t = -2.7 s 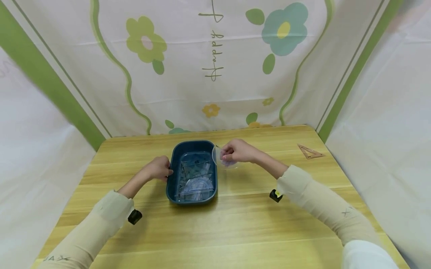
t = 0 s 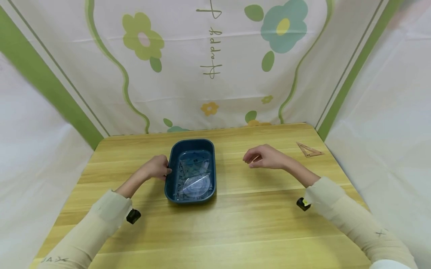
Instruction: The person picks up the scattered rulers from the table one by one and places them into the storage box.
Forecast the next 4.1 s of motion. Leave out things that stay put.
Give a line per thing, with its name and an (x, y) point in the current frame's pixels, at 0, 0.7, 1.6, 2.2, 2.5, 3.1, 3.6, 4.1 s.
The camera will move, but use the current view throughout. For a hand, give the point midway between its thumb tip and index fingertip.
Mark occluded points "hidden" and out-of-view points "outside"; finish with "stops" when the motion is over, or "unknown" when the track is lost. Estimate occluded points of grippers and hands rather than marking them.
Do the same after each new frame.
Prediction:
small pink triangle ruler: (309, 151) (309, 151) (309, 151) (306, 150) (306, 151) (303, 156) (291, 157) (280, 159)
right hand: (247, 165) (270, 163) (301, 152) (309, 151) (307, 154) (302, 152) (290, 152) (279, 155)

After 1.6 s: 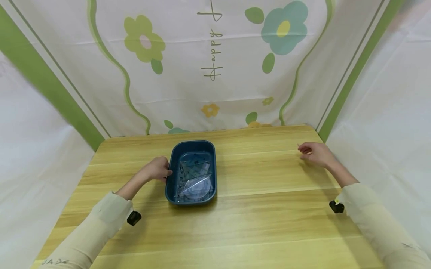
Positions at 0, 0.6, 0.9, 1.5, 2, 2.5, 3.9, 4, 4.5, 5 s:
small pink triangle ruler: (306, 151) (307, 152) (306, 153) (303, 157) (292, 159) (280, 161) (234, 167) (232, 168) (214, 168) (196, 180)
right hand: (301, 154) (310, 153) (308, 156) (302, 153) (291, 154) (279, 157) (230, 164) (228, 164) (211, 168) (194, 183)

